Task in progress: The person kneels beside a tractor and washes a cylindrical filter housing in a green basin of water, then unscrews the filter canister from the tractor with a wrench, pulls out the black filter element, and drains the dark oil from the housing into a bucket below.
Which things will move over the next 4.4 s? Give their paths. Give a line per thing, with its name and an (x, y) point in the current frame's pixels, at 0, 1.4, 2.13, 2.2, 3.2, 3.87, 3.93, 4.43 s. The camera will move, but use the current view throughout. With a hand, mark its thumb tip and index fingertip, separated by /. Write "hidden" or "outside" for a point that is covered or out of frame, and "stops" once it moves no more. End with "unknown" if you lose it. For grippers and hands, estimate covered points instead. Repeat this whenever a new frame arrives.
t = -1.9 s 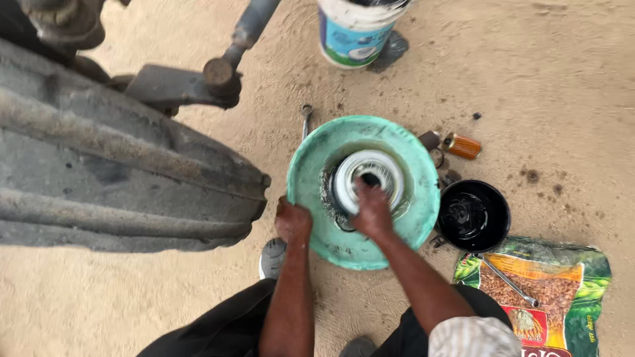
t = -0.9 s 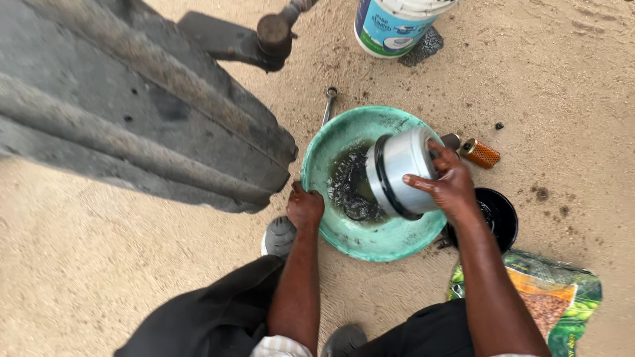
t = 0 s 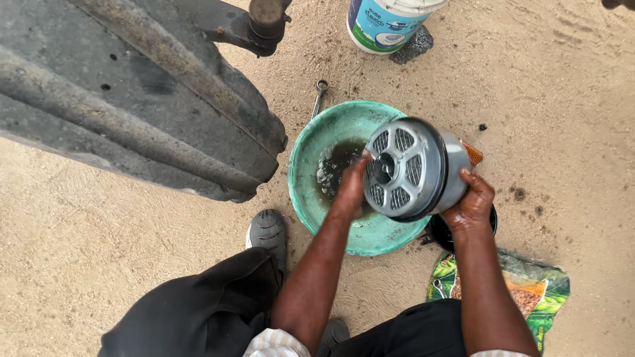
silver cylindrical filter housing: (415, 169) (362, 191) (361, 185) (372, 185) (466, 220) stops
left hand: (363, 157)/(366, 159) (334, 195)/(357, 216) (324, 175)/(337, 179) (330, 169)/(343, 177) (347, 181)/(345, 185) (365, 176)/(363, 172) (356, 184)/(351, 177) (342, 166)/(340, 170)
right hand: (464, 172)/(451, 152) (372, 179)/(395, 164) (358, 196)/(377, 157) (379, 184)/(400, 153) (481, 209)/(509, 212) (496, 196)/(522, 190) (495, 189)/(502, 184) (374, 184)/(374, 167)

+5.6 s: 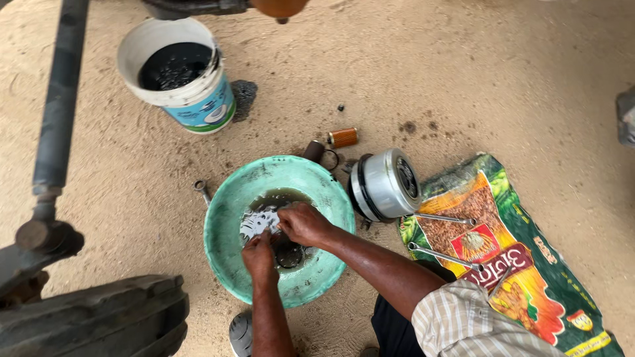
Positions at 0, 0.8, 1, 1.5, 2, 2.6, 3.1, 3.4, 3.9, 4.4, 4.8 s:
silver ring wrench: (443, 218) (443, 218) (443, 218) (443, 218) (443, 218) (443, 218) (443, 218) (438, 223) (439, 214) (425, 258) hidden
left hand: (267, 231)/(271, 232) (271, 240)/(266, 235) (258, 240)/(267, 239) (270, 240)/(265, 233) (268, 247)/(267, 239) (270, 254)/(270, 249) (269, 222)/(273, 224) (267, 226)/(253, 217) (300, 190)/(295, 186) (261, 235)/(256, 229) outside
right hand: (279, 225)/(282, 222) (276, 226)/(268, 210) (271, 229)/(266, 218) (265, 197)/(260, 182) (442, 179)/(444, 180) (423, 219)/(418, 213) (440, 220)/(439, 208) (438, 229)/(441, 218) (432, 200)/(434, 187) (423, 261)/(431, 250) outside

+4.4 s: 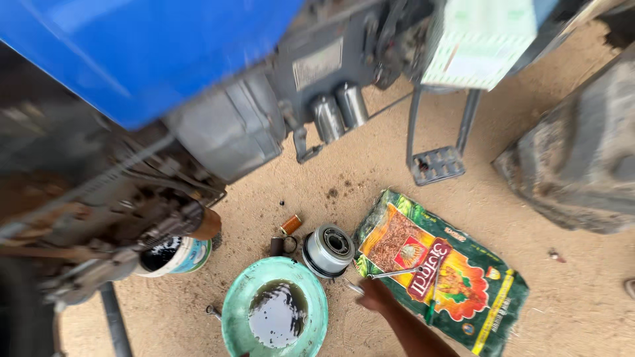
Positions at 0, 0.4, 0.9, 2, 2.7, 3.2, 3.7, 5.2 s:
silver ring wrench: (363, 295) hidden hidden hidden hidden hidden hidden outside
left hand: (259, 335)/(256, 332) outside outside unknown
right hand: (356, 301)/(360, 291) outside outside unknown

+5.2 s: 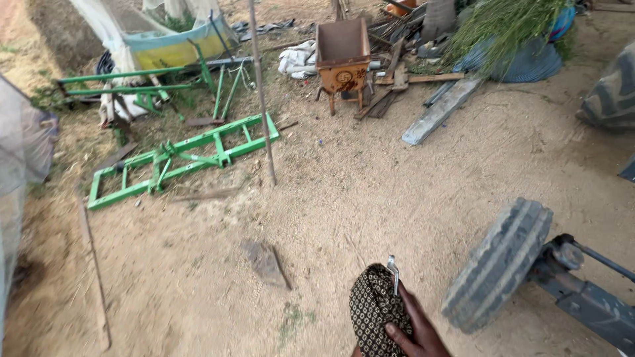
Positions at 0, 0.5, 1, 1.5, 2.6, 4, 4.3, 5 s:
silver ring wrench: (395, 281) (386, 178) (463, 140) (530, 148) (536, 199) (559, 143) (561, 150) (614, 159)
dark patterned cloth rag: (379, 312) (378, 197) (447, 144) (482, 108) outside outside outside outside
left hand: (374, 310)/(380, 300) (380, 197)/(384, 194) (442, 145)/(448, 149) (497, 101)/(502, 106) outside outside outside (603, 152)/(599, 155)
right hand: (392, 311)/(398, 277) (404, 200)/(403, 190) (469, 132)/(465, 136) (555, 139)/(546, 141) (551, 197)/(542, 203) (578, 151)/(578, 162) (577, 159)/(578, 164) (592, 160)/(589, 165)

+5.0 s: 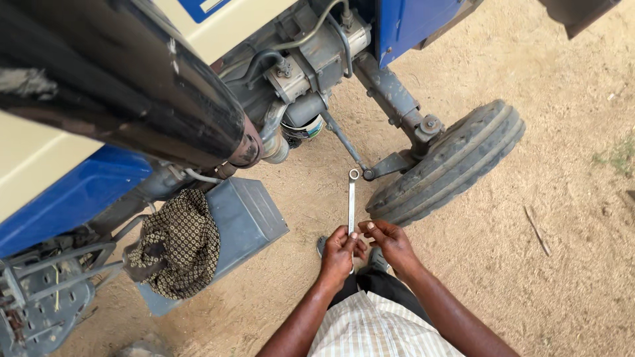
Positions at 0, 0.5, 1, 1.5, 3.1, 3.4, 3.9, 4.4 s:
silver ring wrench: (351, 218) (314, 210) (299, 170) (291, 150) (293, 153) (293, 155) (290, 147) (287, 129)
left hand: (357, 232)/(362, 230) (318, 209)/(319, 200) (308, 175)/(299, 164) (299, 158)/(285, 146) (299, 154)/(303, 156) (294, 148)/(299, 145) (297, 155)/(295, 145) (296, 140)/(283, 130)
right hand: (370, 226)/(363, 227) (410, 194)/(409, 187) (441, 149)/(452, 134) (443, 151)/(455, 142) (444, 152)/(454, 147) (446, 154)/(456, 148) (452, 155)/(459, 150) unknown

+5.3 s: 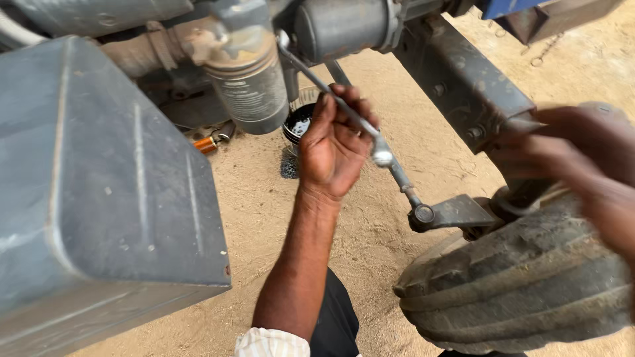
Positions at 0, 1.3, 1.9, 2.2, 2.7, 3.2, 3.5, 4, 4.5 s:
silver ring wrench: (333, 97) (471, 111) (463, 117) (460, 126) (456, 132) (450, 127) stops
white and blue plastic bucket: (306, 124) (319, 120) (316, 120) (319, 116) (325, 116) stops
left hand: (325, 99)/(339, 93) (321, 137)/(325, 139) (319, 145)/(318, 158) (320, 134)/(308, 153) (316, 141)/(308, 153) (283, 56)/(277, 37) (281, 47)/(279, 35) (280, 43)/(280, 36) (276, 53)/(276, 34)
right hand: (509, 160)/(510, 120) (483, 146)/(484, 109) (481, 154)/(481, 121) (481, 164)/(476, 124) (474, 175)/(473, 133) (465, 168)/(467, 131) (464, 162)/(466, 125) (464, 157)/(467, 118) (465, 159)/(467, 119)

